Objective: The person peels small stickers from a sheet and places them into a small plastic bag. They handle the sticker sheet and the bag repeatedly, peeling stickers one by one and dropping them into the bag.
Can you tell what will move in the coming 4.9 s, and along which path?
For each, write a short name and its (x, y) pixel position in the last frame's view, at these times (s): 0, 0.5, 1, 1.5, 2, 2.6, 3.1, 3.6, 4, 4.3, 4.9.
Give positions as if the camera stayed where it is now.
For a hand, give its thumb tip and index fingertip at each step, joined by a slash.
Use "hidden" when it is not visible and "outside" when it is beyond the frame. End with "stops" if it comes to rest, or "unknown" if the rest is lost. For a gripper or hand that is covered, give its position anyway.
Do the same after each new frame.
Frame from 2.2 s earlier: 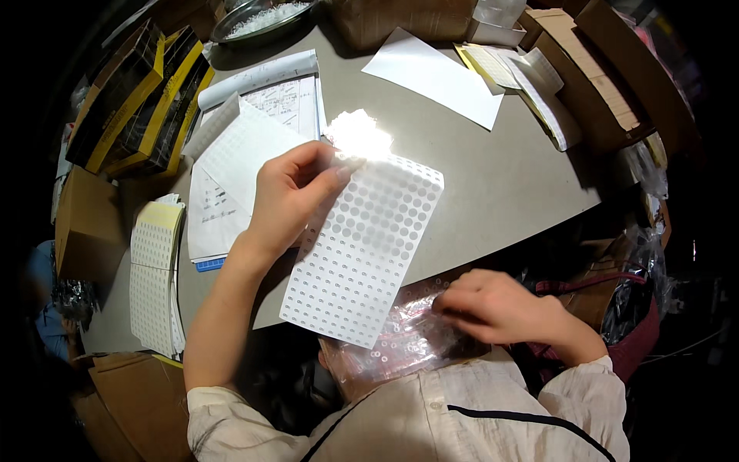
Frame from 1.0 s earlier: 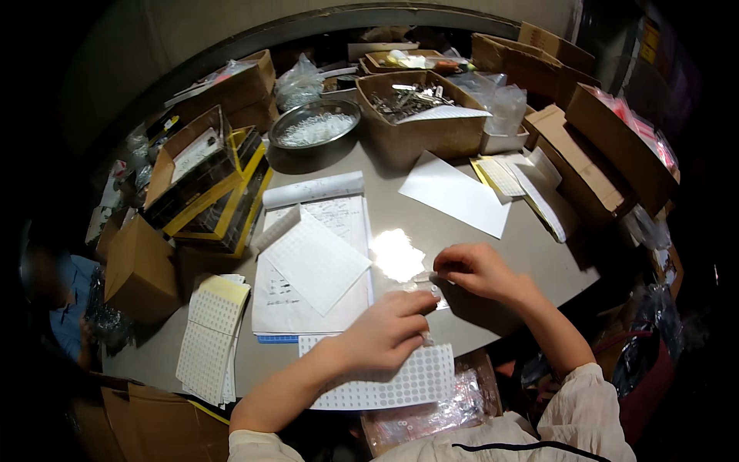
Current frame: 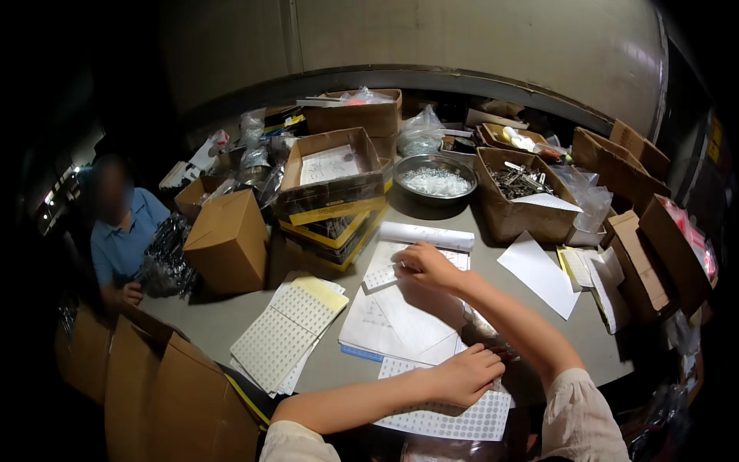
white sheet of round stickers: (445, 410) (447, 415) (447, 416) (447, 416) (446, 417) (440, 418) (447, 410) (457, 392) (463, 402) stops
mostly used sticker sheet with folded end: (410, 303) (415, 333) (397, 336) (397, 338) (408, 338) (434, 321) stops
left hand: (489, 385)/(494, 376) (490, 390)/(495, 381) (488, 390)/(490, 382) (485, 390)/(482, 387) (490, 389)/(494, 381) (485, 391)/(492, 382) (479, 376)/(491, 365) (468, 349)/(470, 344) (474, 361)/(475, 354) (480, 359)/(477, 353) (476, 355)/(475, 353)
right hand: (402, 272)/(399, 264) (416, 305)/(400, 294) (381, 313)/(366, 302) (376, 311)/(364, 307) (396, 316)/(390, 308) (508, 348)/(506, 342) (511, 356)/(521, 342) (532, 399)/(528, 391) (489, 360)/(493, 349) stops

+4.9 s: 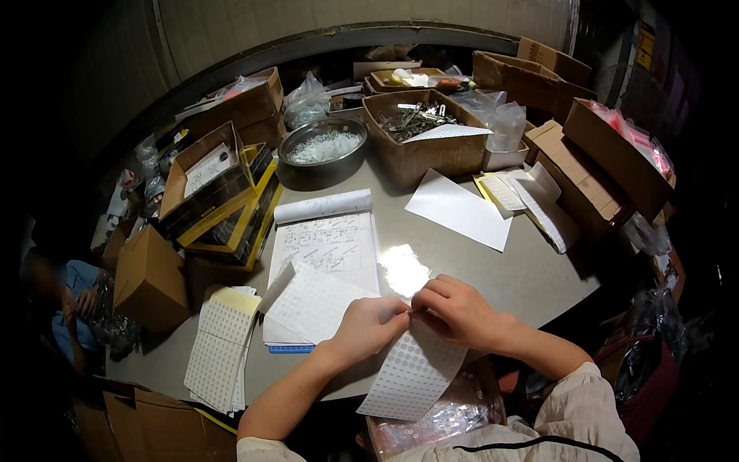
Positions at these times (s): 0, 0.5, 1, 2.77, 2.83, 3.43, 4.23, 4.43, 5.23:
white sheet of round stickers: (412, 366) (413, 368) (417, 375) (424, 401) (424, 401) (427, 394) (427, 394) (427, 394) (435, 371)
left hand: (406, 318)/(407, 315) (412, 324)/(417, 316) (415, 329)/(415, 323) (438, 356)/(440, 341) (438, 356)/(440, 343) (432, 351)/(433, 341) (432, 350)/(434, 340) (432, 351)/(434, 341) (428, 338)/(430, 330)
right hand: (423, 315)/(419, 307) (419, 286)/(417, 278) (464, 294)/(465, 290) (447, 305)/(456, 295) (449, 295)/(457, 285) (460, 290)/(457, 279) (458, 297)/(458, 282) (457, 295)/(458, 284) (464, 349)/(462, 315)

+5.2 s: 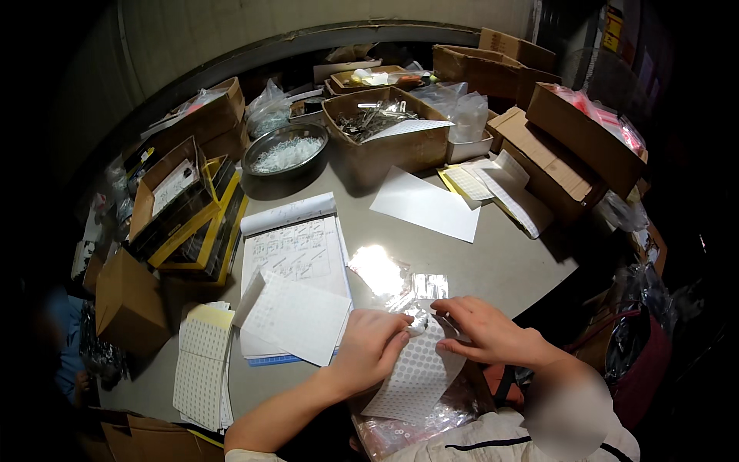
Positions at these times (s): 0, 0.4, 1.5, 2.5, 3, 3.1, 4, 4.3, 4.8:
white sheet of round stickers: (416, 370) (416, 369) (412, 368) (422, 397) (418, 398) (419, 400) (426, 417) stops
mostly used sticker sheet with folded end: (296, 315) (296, 315) (296, 315) (288, 314) (294, 324) (283, 306) (496, 340) stops
left hand: (405, 336)/(406, 328) (410, 347)/(409, 316) (401, 340)/(406, 311) (416, 356)/(420, 340) (418, 357)/(421, 342) (419, 356)/(422, 339) (429, 376)/(435, 366) (434, 376)/(440, 357) (437, 375)/(443, 359)
right hand: (442, 344)/(437, 310) (443, 341)/(439, 307) (453, 304)/(438, 285) (267, 275)/(259, 271) (274, 287)/(259, 274) (282, 259)/(272, 240) (472, 303)/(467, 295) (462, 314)/(449, 306) (457, 321)/(454, 313)

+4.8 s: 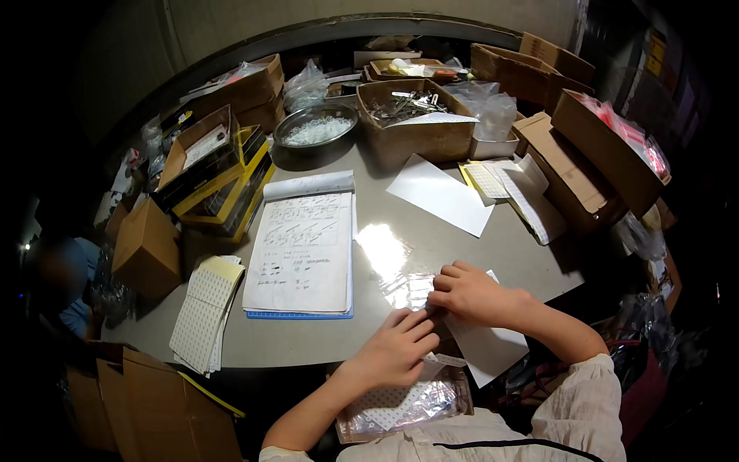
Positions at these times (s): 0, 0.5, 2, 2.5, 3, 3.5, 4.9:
white sheet of round stickers: (401, 396) (401, 396) (401, 396) (401, 396) (401, 396) (360, 380) (335, 333)
mostly used sticker sheet with folded end: (485, 337) (484, 337) (484, 337) (485, 340) (516, 303) (486, 321) (375, 361)
bunch of small clear plastic bags: (406, 293) (406, 293) (406, 293) (406, 293) (422, 323) hidden hidden
small clear plastic bag: hidden hidden (399, 265) (415, 221) stops
left hand: (420, 360)/(429, 345) (423, 357)/(432, 342) (422, 356)/(430, 344) (420, 358)/(425, 348) (388, 376)/(400, 366) (320, 363)/(326, 345) (326, 289)/(324, 277)
right hand: (452, 312)/(450, 304) (431, 292)/(429, 285) (410, 285)/(412, 273) (485, 301)/(485, 282) (544, 273)/(540, 264) (504, 274)/(499, 264) (369, 273)/(364, 263)

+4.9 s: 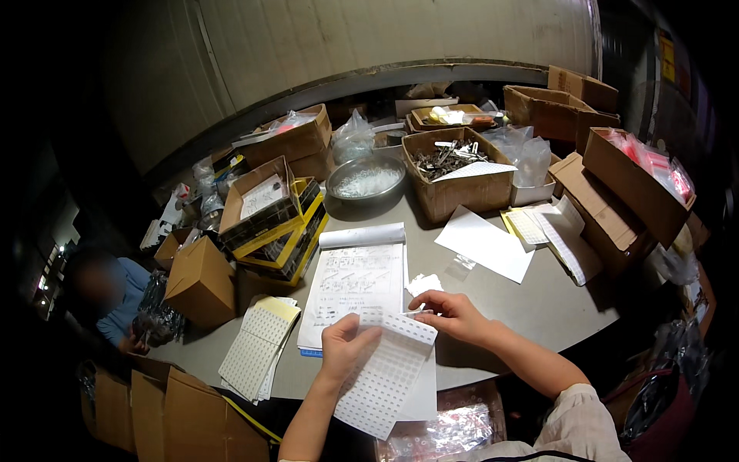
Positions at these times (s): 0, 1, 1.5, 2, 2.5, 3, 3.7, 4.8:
white sheet of round stickers: (385, 372) (386, 380) (406, 364) (391, 377) (404, 368) (394, 369) (389, 378) (391, 375)
mostly used sticker sheet with folded end: (420, 395) (420, 395) (363, 347) (337, 309) stops
small clear plastic bag: (461, 267) (461, 267) (461, 267) (461, 267) (461, 267) (461, 267) (461, 267) (474, 321)
left hand: (378, 333)/(376, 321) (385, 334)/(381, 331) (358, 323)/(354, 303) (395, 334)/(396, 309) (397, 317)/(398, 311) (392, 320)/(391, 317) (397, 325)/(395, 320) (396, 324)/(395, 323)
right hand: (419, 318)/(414, 309) (406, 340)/(406, 319) (415, 323)/(414, 304) (410, 334)/(407, 315) (417, 322)/(420, 312) (418, 328)/(424, 320) (430, 326)/(424, 319) (493, 331)/(487, 331)

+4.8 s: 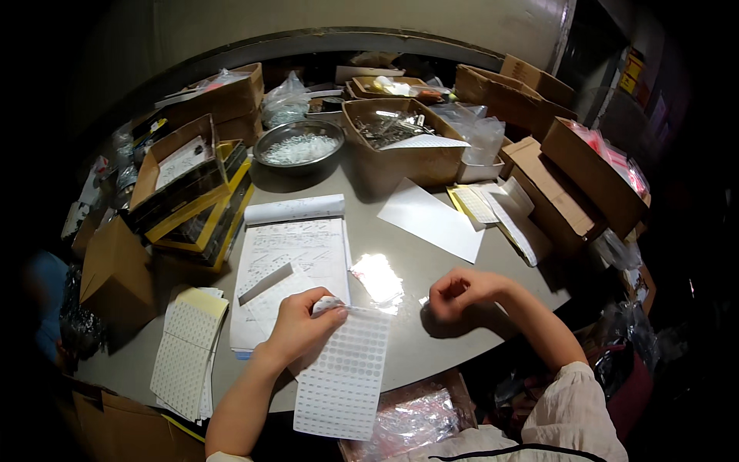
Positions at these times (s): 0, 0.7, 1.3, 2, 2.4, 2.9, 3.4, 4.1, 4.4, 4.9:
small clear plastic bag: (428, 305) (433, 295) (437, 286) (437, 286) (437, 286) (437, 286) (437, 286) (437, 286) (437, 286) hidden
small clear plastic bag: hidden hidden (400, 302) (421, 293) (395, 297) (403, 292) (411, 292) (416, 288) (416, 288) hidden
left hand: (341, 313)/(338, 311) (335, 306)/(333, 304) (337, 307)/(335, 304) (342, 312)/(340, 308) (343, 312)/(341, 307) (343, 314)/(341, 308) (348, 316)/(347, 310) stops
right hand: (448, 314)/(441, 314) (444, 300)/(443, 302) (411, 318)/(399, 296) (429, 300)/(431, 291) (427, 303)/(404, 287) (417, 286)/(408, 267) (424, 281)/(426, 260) (376, 322)/(374, 312) (379, 330)/(373, 323) (404, 273)/(407, 274)

